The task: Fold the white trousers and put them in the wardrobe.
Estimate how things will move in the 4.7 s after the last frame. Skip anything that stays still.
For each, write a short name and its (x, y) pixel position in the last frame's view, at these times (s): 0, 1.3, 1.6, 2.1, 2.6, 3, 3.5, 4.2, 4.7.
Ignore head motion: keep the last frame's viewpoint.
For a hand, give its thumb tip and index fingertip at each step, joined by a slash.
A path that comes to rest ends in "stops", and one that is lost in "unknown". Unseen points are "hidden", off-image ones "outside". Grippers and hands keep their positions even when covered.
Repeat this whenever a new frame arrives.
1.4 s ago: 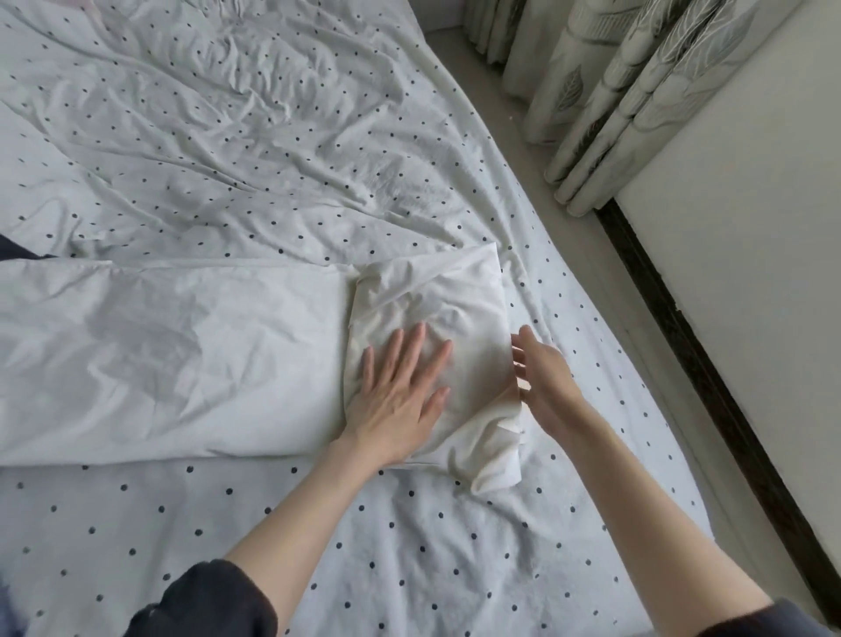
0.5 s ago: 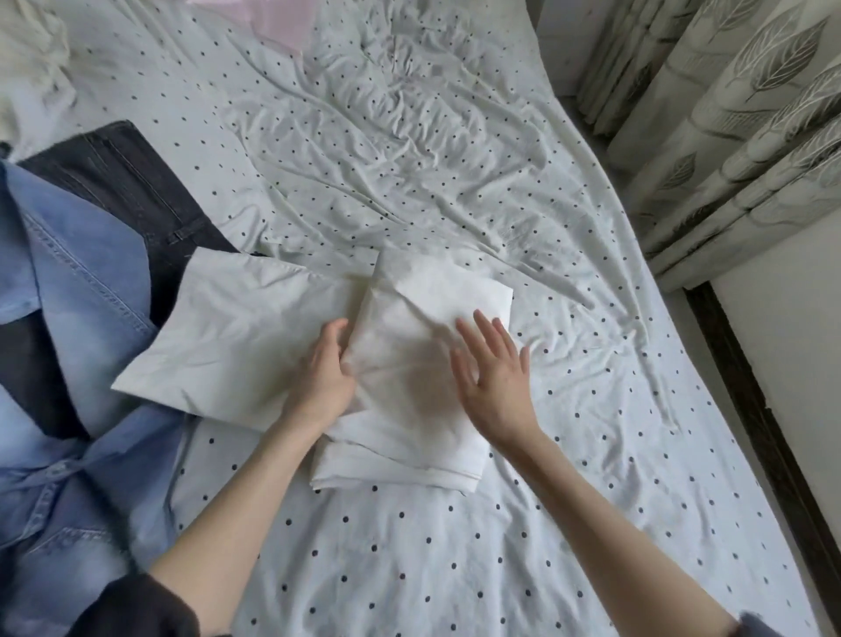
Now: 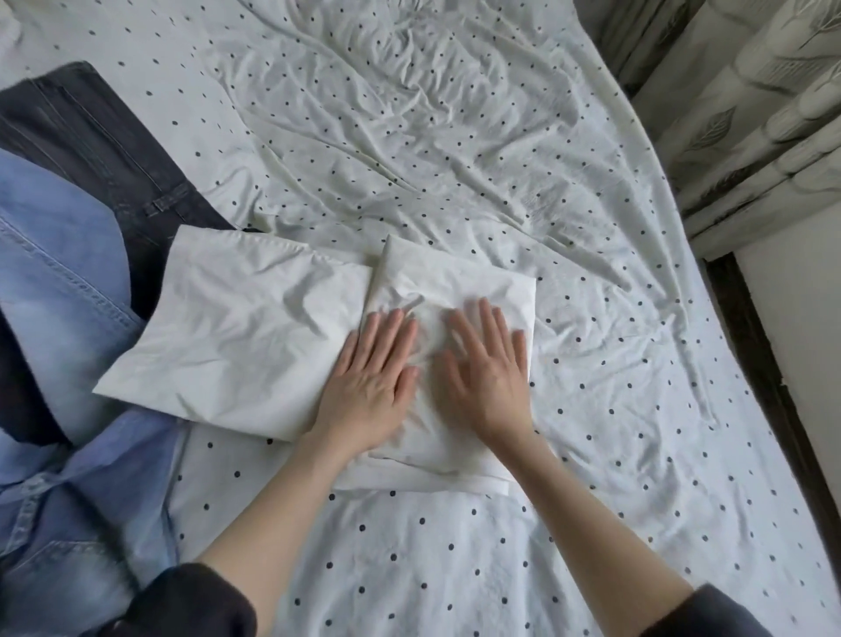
white trousers: (374, 357) (465, 370) (424, 382) (420, 379) (427, 381) (447, 416) (484, 412) (476, 412) (639, 563)
left hand: (414, 370)/(407, 326) (415, 304)/(418, 306) (347, 372)/(338, 346) (392, 334)/(386, 291) (387, 370)/(329, 311) (399, 463)/(395, 463) (426, 349)/(380, 320) (416, 355)/(408, 352) (516, 483)/(517, 469)
right hand: (452, 345)/(463, 302) (445, 412)/(421, 410) (450, 382)/(458, 321) (410, 378)/(420, 330) (480, 425)/(506, 386) (565, 444)/(575, 442) (599, 464)/(567, 498) (558, 457)/(552, 464) (769, 632)/outside

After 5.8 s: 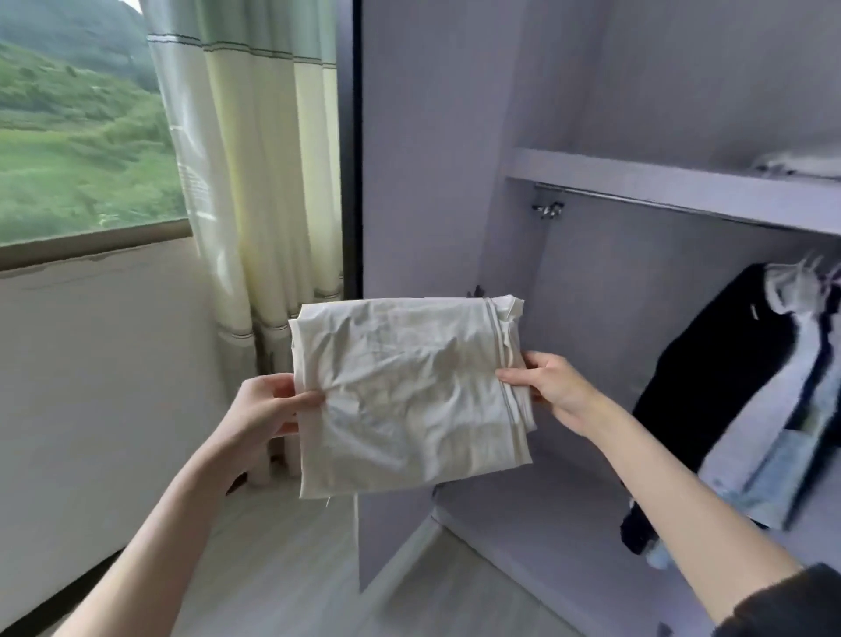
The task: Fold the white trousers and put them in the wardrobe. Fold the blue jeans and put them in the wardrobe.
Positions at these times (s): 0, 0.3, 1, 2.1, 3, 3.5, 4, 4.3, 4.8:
white trousers: (410, 394) (595, 302) outside outside outside outside hidden hidden hidden
left hand: (323, 399)/(323, 393) (506, 288)/(506, 286) (748, 105)/(744, 105) outside outside outside unknown
right hand: (493, 377)/(491, 365) (695, 301)/(691, 289) outside outside outside outside unknown

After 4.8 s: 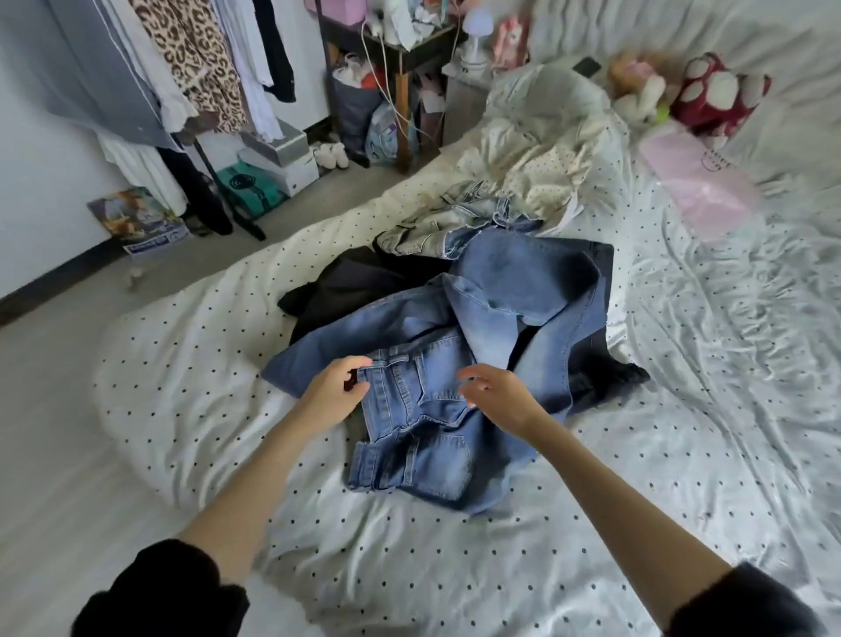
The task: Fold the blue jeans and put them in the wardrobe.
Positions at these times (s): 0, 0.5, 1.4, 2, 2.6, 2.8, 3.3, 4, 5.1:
blue jeans: (460, 361) (458, 351) (571, 409) (629, 384) (630, 364) (628, 366) (690, 368) outside outside
left hand: (364, 380)/(370, 359) (386, 371)/(388, 360) (618, 418)/(665, 352) (783, 311)/(777, 297) (775, 251)/(797, 247) (776, 255)/(801, 248) (773, 215)/(786, 211) unknown
right hand: (465, 388)/(456, 379) (437, 386)/(438, 373) (660, 453)/(686, 483) (774, 580)/(781, 550) (743, 560)/(798, 512) (696, 553)/(756, 512) outside unknown

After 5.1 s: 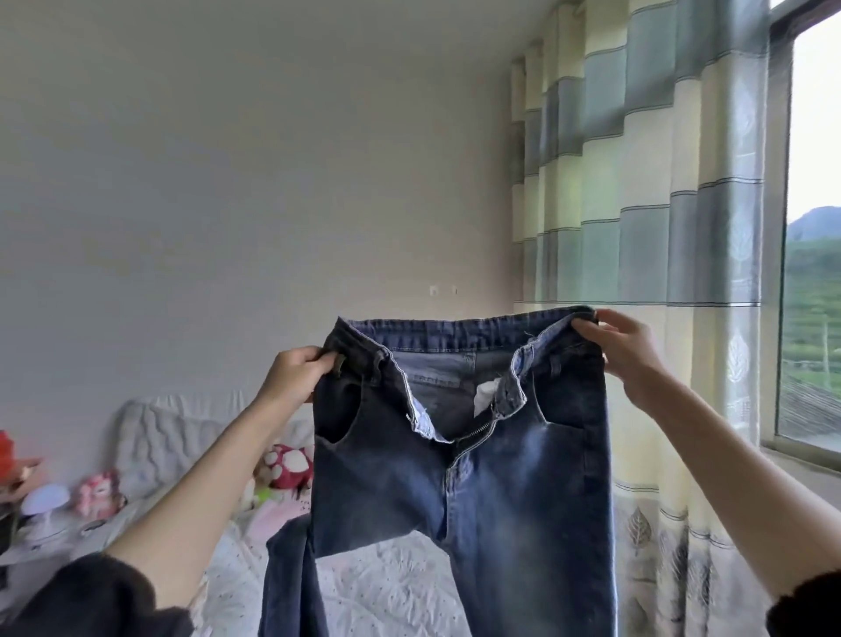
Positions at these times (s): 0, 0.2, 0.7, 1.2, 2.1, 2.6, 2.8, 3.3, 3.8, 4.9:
blue jeans: (453, 486) (466, 514) outside outside outside outside outside outside outside outside
left hand: (340, 357)/(343, 372) (344, 380)/(350, 393) outside outside outside outside outside outside outside outside
right hand: (572, 325)/(573, 318) (591, 339)/(591, 331) (616, 579)/(590, 570) outside outside outside outside outside outside outside

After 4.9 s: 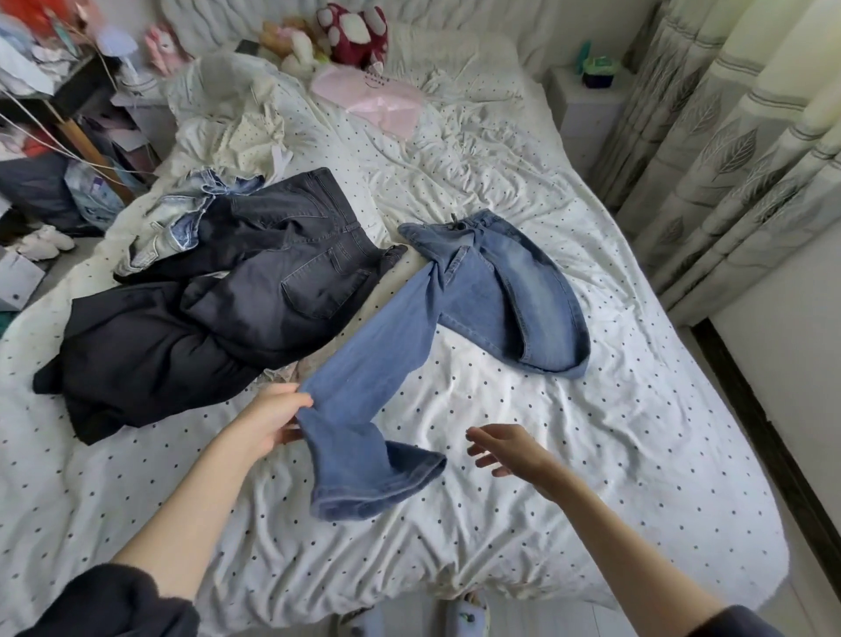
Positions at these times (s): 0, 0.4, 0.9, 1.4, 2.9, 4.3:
blue jeans: (440, 315) (406, 310) (417, 305) (426, 300) (447, 317) (449, 344)
left hand: (308, 407)/(318, 401) (253, 401)/(256, 379) (349, 379)/(351, 364) (347, 361)/(360, 356) (364, 361)/(358, 361) (379, 423)/(379, 413)
right hand: (469, 427)/(464, 442) (410, 392)/(404, 393) (399, 332)/(396, 337) (407, 331)/(400, 352) (426, 369)/(434, 371) (472, 443)/(479, 432)

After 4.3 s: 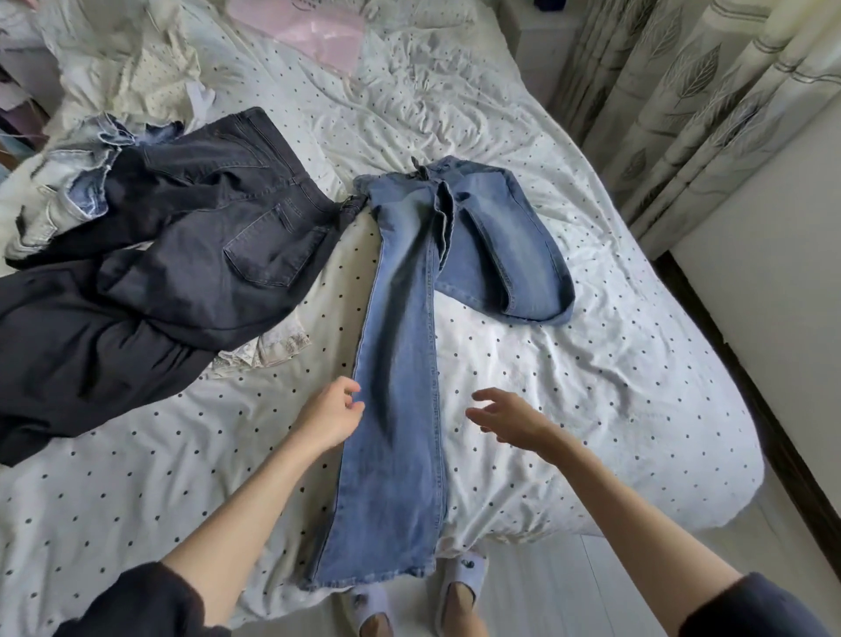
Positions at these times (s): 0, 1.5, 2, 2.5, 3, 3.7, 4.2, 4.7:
blue jeans: (427, 302) (471, 324) (513, 331) (542, 365) (503, 356) (472, 362) (478, 376) (475, 374)
left hand: (358, 400)/(357, 388) (533, 410)/(540, 410) (529, 448)/(498, 436) (596, 505)/(589, 500) (446, 499)/(437, 481) (360, 499)/(353, 522) (409, 519)/(411, 519) (410, 581)/(401, 573)
right hand: (465, 408)/(469, 394) (548, 394)/(543, 411) (627, 421)/(647, 437) (694, 494)/(705, 504) (631, 477)/(624, 467) (444, 478)/(440, 488) (509, 490)/(533, 515) (505, 547)/(521, 566)

